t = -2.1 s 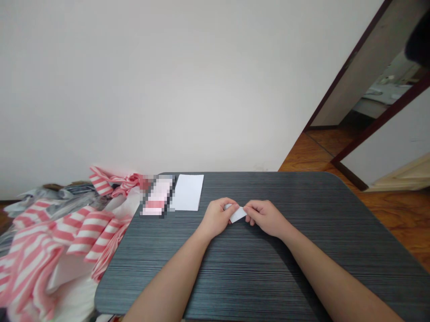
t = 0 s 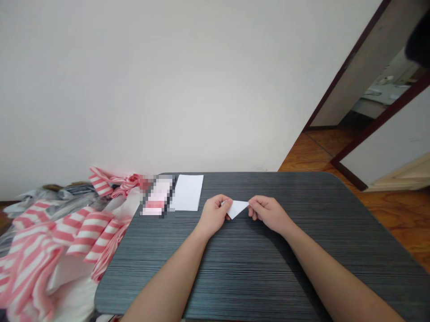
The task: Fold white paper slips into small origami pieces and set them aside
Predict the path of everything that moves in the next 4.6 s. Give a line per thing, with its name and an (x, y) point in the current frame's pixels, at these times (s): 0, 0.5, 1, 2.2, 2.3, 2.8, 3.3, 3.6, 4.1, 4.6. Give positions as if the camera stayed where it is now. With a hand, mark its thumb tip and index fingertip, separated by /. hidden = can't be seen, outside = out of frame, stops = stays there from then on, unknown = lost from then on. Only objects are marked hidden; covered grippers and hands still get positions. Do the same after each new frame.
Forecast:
folded white paper slip: (236, 208) (237, 209) (238, 209) (244, 217) (245, 218) (239, 211) (240, 211) (240, 207) (240, 203) (240, 207)
left hand: (232, 200)/(233, 205) (234, 203)/(236, 200) (235, 205)/(239, 203) (241, 211)/(239, 208) (242, 212)/(242, 207) (239, 208)/(238, 209) (239, 209)/(239, 213) (238, 206)/(239, 209) (234, 201)/(237, 207) (235, 203)/(238, 205)
right hand: (251, 202)/(251, 213) (251, 203)/(253, 212) (249, 205)/(243, 203) (247, 206)/(251, 209) (246, 206)/(250, 209) (245, 208)/(243, 211) (246, 207)/(244, 212) (248, 204)/(246, 211) (250, 201)/(249, 209) (249, 204)/(249, 213)

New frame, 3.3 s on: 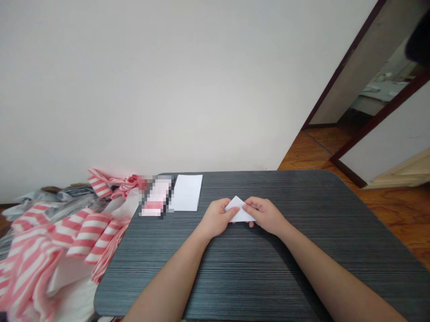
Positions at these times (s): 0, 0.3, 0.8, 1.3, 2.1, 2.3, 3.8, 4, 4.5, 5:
left hand: (238, 209)/(238, 212) (237, 206)/(238, 209) (232, 201)/(236, 207) (234, 202)/(237, 205) (237, 206)/(237, 209) (237, 208)/(236, 210) (239, 211)/(239, 204) (239, 210)/(238, 204) (240, 211)/(237, 204) (237, 207)/(235, 202)
right hand: (245, 207)/(243, 212) (247, 204)/(245, 211) (249, 201)/(248, 208) (248, 203)/(248, 212) (245, 217)/(242, 211) (245, 216)/(242, 212) (245, 208)/(243, 198) (244, 213)/(242, 209) (244, 211)/(246, 217) (246, 207)/(248, 215)

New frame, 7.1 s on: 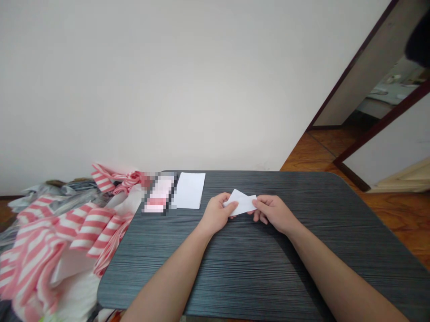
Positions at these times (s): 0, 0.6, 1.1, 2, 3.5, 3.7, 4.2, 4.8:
folded white paper slip: (241, 203) (241, 206) (240, 202) (248, 207) (243, 208) (243, 211) (241, 206) (239, 203)
left hand: (238, 203)/(238, 204) (241, 206)/(240, 202) (235, 200)/(233, 196) (239, 205)/(238, 194) (240, 206)/(241, 207) (240, 207)/(242, 205) (236, 202)/(238, 200) (240, 206)/(241, 199)
right hand: (254, 201)/(252, 212) (250, 206)/(252, 214) (252, 202)/(254, 210) (253, 206)/(249, 206) (252, 205)/(247, 203) (251, 207)/(245, 205) (256, 205)/(244, 202) (250, 208)/(244, 209)

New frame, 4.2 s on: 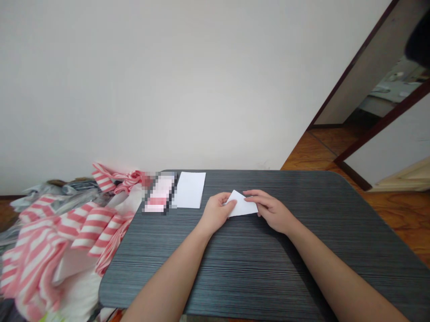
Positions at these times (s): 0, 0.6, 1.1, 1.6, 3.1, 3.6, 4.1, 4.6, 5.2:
left hand: (237, 202)/(239, 199) (240, 205)/(242, 199) stops
right hand: (256, 205)/(245, 201) (251, 207)/(244, 208) (253, 202)/(248, 205) (254, 200)/(252, 202) (250, 203)/(247, 196) (247, 208)/(247, 209) (248, 206)/(250, 215) (253, 202)/(250, 214) (249, 206)/(249, 214)

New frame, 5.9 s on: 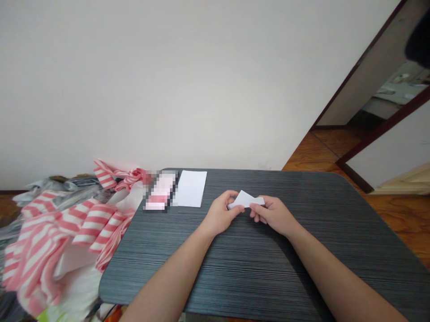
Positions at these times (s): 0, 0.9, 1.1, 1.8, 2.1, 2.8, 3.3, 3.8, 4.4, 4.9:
left hand: (244, 208)/(242, 199) (238, 200)/(238, 197) (239, 200)/(238, 193) (238, 201)/(239, 199) (238, 201)/(239, 200) (245, 211)/(249, 209) (244, 206)/(245, 210) (242, 204)/(242, 210) (243, 205)/(249, 207) (244, 208)/(244, 201)
right hand: (250, 206)/(253, 214) (255, 201)/(256, 209) (255, 202)/(256, 211) (256, 201)/(255, 196) (256, 201)/(257, 198) (253, 205)/(250, 209) (254, 203)/(254, 200) (255, 204)/(247, 198) (254, 204)/(248, 204) (253, 203)/(250, 209)

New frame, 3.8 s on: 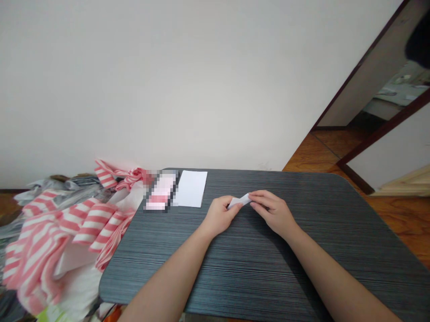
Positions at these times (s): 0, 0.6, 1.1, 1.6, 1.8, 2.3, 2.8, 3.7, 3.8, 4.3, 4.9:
folded white paper slip: (240, 201) (244, 202) (241, 205) (240, 205) (240, 205) (240, 208) (239, 210) (238, 210) (238, 210) (239, 214) (239, 214)
left hand: (242, 204)/(242, 210) (243, 206)/(249, 208) (244, 209)/(245, 202) (242, 206)/(244, 205) (242, 207)/(243, 204) (242, 207)/(245, 212) stops
right hand: (255, 205)/(248, 198) (254, 204)/(248, 204) (253, 204)/(251, 209) (252, 205)/(250, 200) (252, 205)/(252, 211) (251, 208)/(251, 213) (252, 208)/(245, 209) (253, 209)/(248, 214) (253, 209)/(248, 214) (253, 208)/(246, 209) (250, 211)/(249, 218)

